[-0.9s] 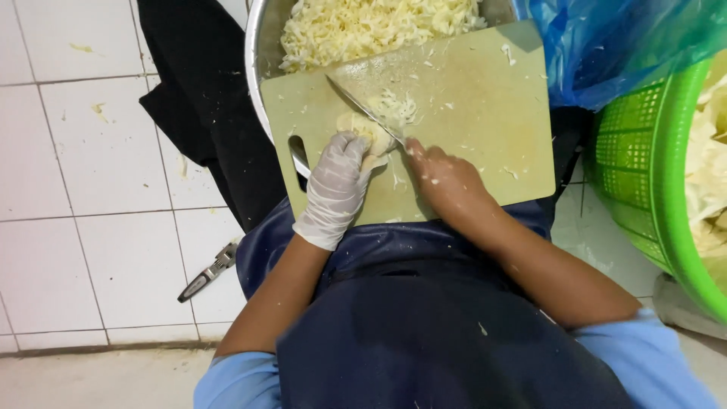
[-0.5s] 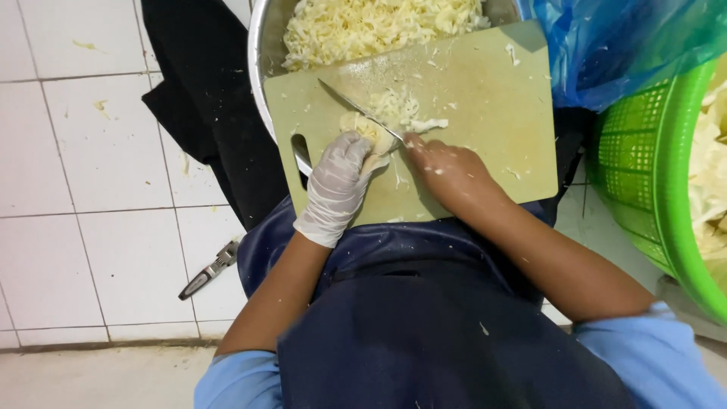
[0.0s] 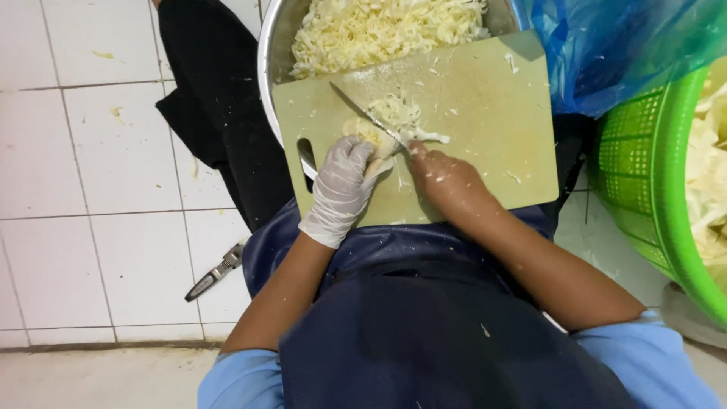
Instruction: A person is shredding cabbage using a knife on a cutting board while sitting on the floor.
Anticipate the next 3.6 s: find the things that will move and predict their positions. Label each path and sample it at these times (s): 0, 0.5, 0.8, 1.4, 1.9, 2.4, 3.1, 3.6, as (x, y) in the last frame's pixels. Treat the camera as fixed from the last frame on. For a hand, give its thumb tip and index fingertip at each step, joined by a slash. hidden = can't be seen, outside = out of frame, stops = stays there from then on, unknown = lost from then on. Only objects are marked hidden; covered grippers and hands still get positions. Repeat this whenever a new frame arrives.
kitchen knife: (376, 122) (404, 93) (400, 119) (376, 115) (404, 123) (396, 124) (384, 125) (368, 135)
cabbage chunk: (370, 141) (377, 137) (374, 136) (373, 133) (382, 139) (382, 137) (371, 155) (370, 160)
left hand: (384, 161)/(373, 145) (382, 165)/(357, 112) (373, 153)/(354, 127) (378, 149)/(358, 123) (372, 162)/(366, 146) (378, 161)/(369, 149) (373, 162)/(354, 134) (371, 161)/(352, 146)
right hand: (413, 163)/(417, 147) (435, 149)/(444, 126) (433, 171)/(441, 149) (408, 164)/(414, 144) (435, 177)/(442, 152) (427, 172)/(434, 149) (417, 179)/(424, 157) (412, 180)/(414, 165)

